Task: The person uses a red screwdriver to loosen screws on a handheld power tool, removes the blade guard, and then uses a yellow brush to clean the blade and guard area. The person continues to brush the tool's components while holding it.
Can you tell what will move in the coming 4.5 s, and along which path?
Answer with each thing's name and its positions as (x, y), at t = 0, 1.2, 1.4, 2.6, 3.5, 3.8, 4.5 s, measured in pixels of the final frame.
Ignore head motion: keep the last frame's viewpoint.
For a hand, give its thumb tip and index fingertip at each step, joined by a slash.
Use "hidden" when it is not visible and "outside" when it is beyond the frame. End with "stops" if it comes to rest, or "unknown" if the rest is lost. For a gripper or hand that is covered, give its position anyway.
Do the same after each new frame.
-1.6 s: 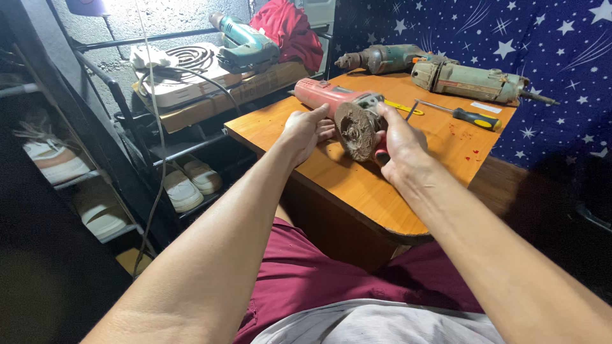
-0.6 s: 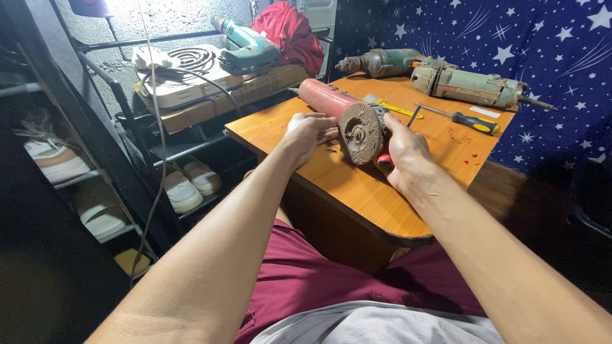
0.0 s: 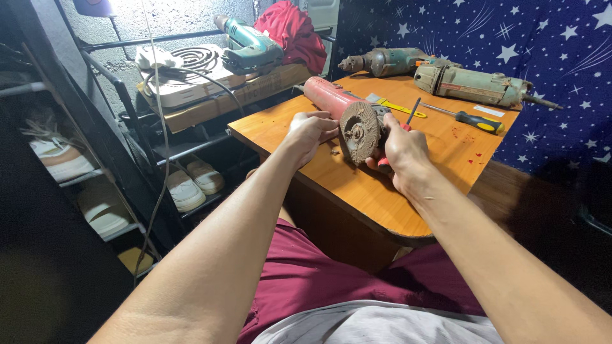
red-handled screwdriver: (405, 129) (404, 121) (405, 114) (397, 144) stops
right hand: (388, 112)/(378, 131) (389, 118)/(395, 149) (398, 121)/(410, 123) (410, 134)/(395, 144) (402, 134)/(392, 141) (393, 143)/(390, 135) (390, 155)/(383, 132)

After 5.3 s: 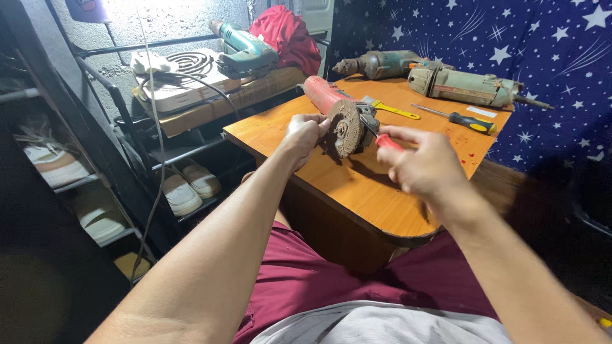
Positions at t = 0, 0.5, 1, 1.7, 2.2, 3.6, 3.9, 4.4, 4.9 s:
right hand: (381, 153)/(377, 134) (391, 144)/(382, 146) (411, 139)/(392, 142) (400, 138)/(387, 149) (414, 132)/(399, 139) (401, 143)/(394, 141) (414, 141)/(399, 147) (407, 140)/(394, 159) (396, 139)/(403, 146)

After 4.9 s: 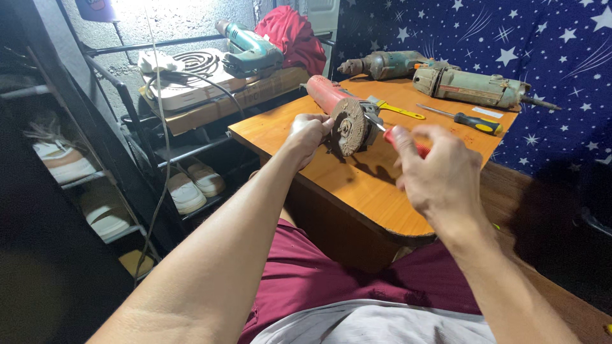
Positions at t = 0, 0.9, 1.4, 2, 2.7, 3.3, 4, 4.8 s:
red-handled screwdriver: (393, 136) (401, 134) (400, 130) (399, 133) (399, 136) (400, 137) (414, 130) (369, 97)
right hand: (400, 138)/(407, 145) (398, 144)/(409, 127) (400, 133)/(402, 124) (400, 130)/(403, 127) (397, 145)/(405, 128) (399, 143)/(410, 131) (413, 137)/(425, 142) (359, 109)/(373, 112)

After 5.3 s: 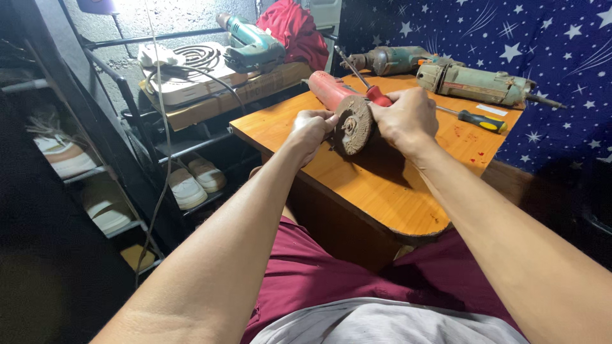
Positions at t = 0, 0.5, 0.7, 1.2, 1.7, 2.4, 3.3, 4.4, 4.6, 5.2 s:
red angle grinder: (344, 103) (346, 104) (346, 103) (346, 104) (345, 103) (353, 103) (363, 107) stops
red-handled screwdriver: (375, 95) (422, 107) (422, 124) (426, 122) (382, 115) (427, 97) (419, 148) (438, 159) (448, 100) (412, 117)
left hand: (336, 117)/(341, 118) (337, 117)/(340, 117) (338, 116)/(342, 117) (338, 117)/(341, 116) (339, 114)/(342, 112) (334, 111)/(338, 112) (345, 118)/(343, 111) (350, 115)/(340, 98) (356, 121)/(350, 97) (355, 118)/(348, 115)
right hand: (359, 101)/(376, 111) (406, 118)/(421, 122) (414, 138)/(426, 138) (417, 130)/(427, 137) (361, 120)/(372, 131) (401, 95)/(403, 105) (413, 133)/(407, 123) (434, 135)/(426, 143) (437, 115)/(440, 119) (417, 111)/(415, 127)

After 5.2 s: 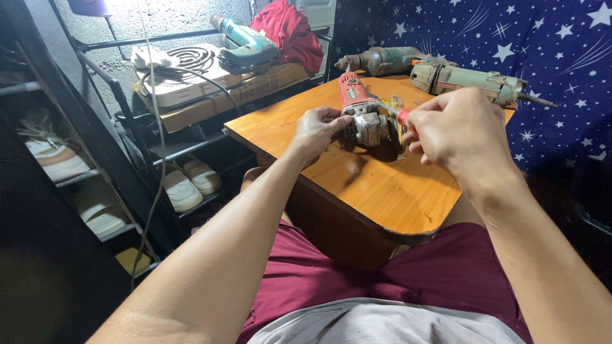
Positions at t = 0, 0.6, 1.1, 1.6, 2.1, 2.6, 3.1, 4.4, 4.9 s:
red-handled screwdriver: (404, 117) (405, 129) (396, 140) (399, 138) (399, 133) (406, 135) (401, 139) (401, 134) (410, 137)
left hand: (349, 118)/(342, 115) (351, 117)/(344, 113) (349, 121)/(349, 99) stops
right hand: (409, 110)/(407, 126) (408, 125)/(408, 140) (396, 134)/(386, 147) (399, 152)/(398, 138) (396, 136)/(392, 150) (411, 120)/(401, 126) (402, 156)/(405, 148) (396, 144)/(390, 133) (414, 125)/(405, 127)

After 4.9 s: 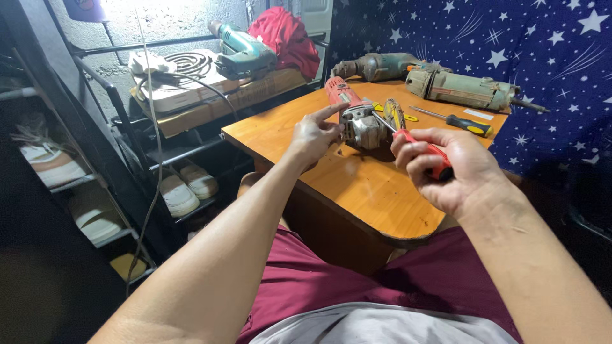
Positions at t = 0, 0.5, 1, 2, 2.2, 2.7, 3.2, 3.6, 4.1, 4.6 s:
right hand: (410, 127)/(402, 129) (403, 134)/(395, 146) (400, 152)/(399, 139) (418, 129)/(397, 141) (409, 143)/(412, 135) (410, 131)/(409, 145) (412, 133)/(408, 144) (408, 130)/(409, 153) (413, 122)/(418, 144) (409, 128)/(404, 130)

